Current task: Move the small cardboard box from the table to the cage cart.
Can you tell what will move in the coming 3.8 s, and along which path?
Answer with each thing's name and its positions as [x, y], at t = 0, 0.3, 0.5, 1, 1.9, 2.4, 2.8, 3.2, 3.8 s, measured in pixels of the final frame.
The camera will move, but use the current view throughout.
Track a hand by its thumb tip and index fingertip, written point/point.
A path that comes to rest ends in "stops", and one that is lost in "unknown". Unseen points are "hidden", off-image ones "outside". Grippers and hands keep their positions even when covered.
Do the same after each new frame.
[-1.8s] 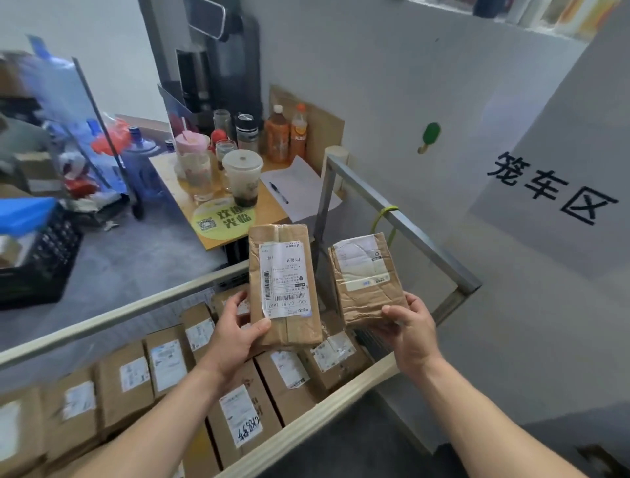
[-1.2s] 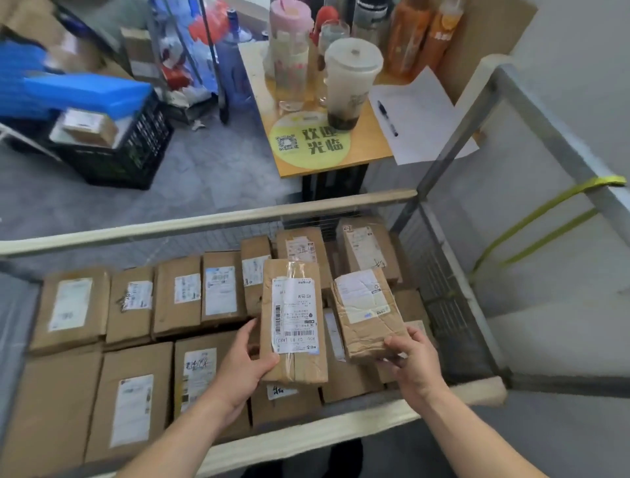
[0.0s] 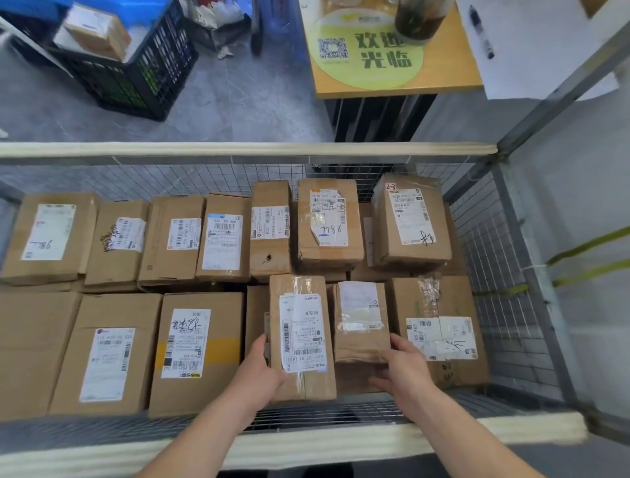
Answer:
left hand: [291, 372]/[272, 331] [283, 366]/[272, 326] [300, 349]/[285, 307] outside unknown
right hand: [382, 352]/[384, 335] [386, 356]/[396, 334] [411, 347]/[422, 323] outside unknown

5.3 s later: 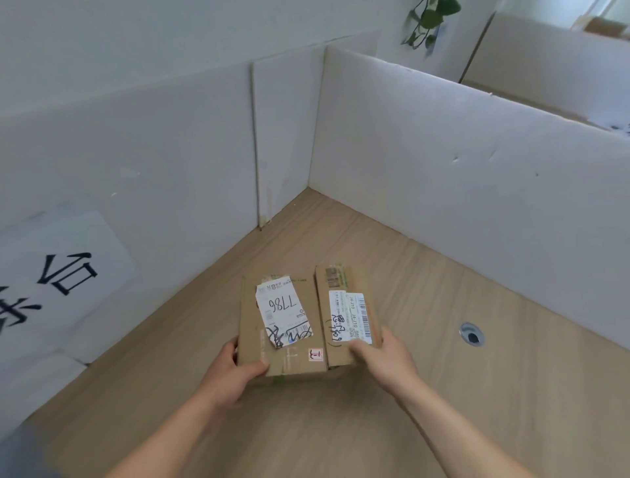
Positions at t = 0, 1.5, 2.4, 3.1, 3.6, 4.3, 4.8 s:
wide cardboard box marked 7786: [282, 325] [253, 296] hidden hidden hidden hidden hidden
narrow cardboard box with scribbled barcode label: [348, 313] [400, 232] [280, 261] hidden hidden hidden hidden
left hand: [273, 362]/[249, 335] [197, 412]/[165, 345] unknown
right hand: [350, 343]/[361, 333] [452, 331]/[442, 303] outside unknown

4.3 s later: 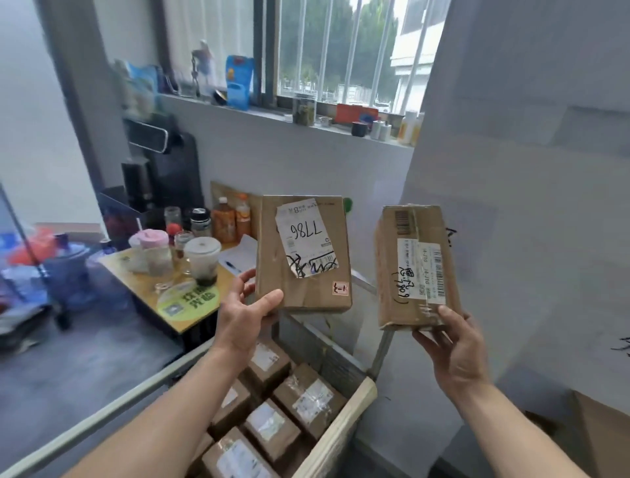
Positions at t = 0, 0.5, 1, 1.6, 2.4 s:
wide cardboard box marked 7786: [304, 253] [158, 284] [119, 425] outside outside
narrow cardboard box with scribbled barcode label: [416, 267] [270, 266] [213, 374] outside outside
left hand: [279, 293]/[263, 270] [133, 330]/[119, 311] outside/[81, 473] outside outside
right hand: [436, 311]/[440, 305] [291, 295]/[298, 291] [239, 390]/[241, 386] outside outside

